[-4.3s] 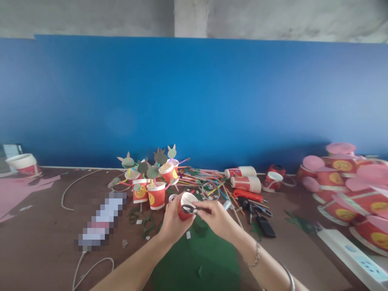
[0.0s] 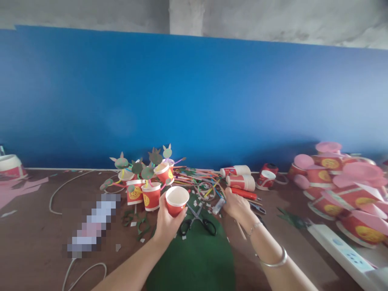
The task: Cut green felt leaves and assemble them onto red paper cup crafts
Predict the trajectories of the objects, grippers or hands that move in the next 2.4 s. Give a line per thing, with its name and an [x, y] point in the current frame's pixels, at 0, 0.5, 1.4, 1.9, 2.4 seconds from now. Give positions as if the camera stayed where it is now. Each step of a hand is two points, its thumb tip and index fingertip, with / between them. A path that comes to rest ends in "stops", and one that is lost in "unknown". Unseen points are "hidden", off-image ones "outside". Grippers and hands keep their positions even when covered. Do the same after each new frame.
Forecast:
red paper cup: [176, 200] [178, 202] [182, 205] [189, 217] [188, 214]
wooden chopstick: [236, 219] [217, 213] [216, 237] [212, 236] [197, 228]
left hand: [183, 206]/[170, 192] [186, 208]/[173, 192] [187, 213]/[178, 194] [194, 224]/[188, 203] [197, 224]/[185, 203]
right hand: [229, 204]/[226, 196] [205, 206]/[203, 194] [200, 214]/[195, 218] [197, 215]/[194, 219] [188, 223]/[193, 226]

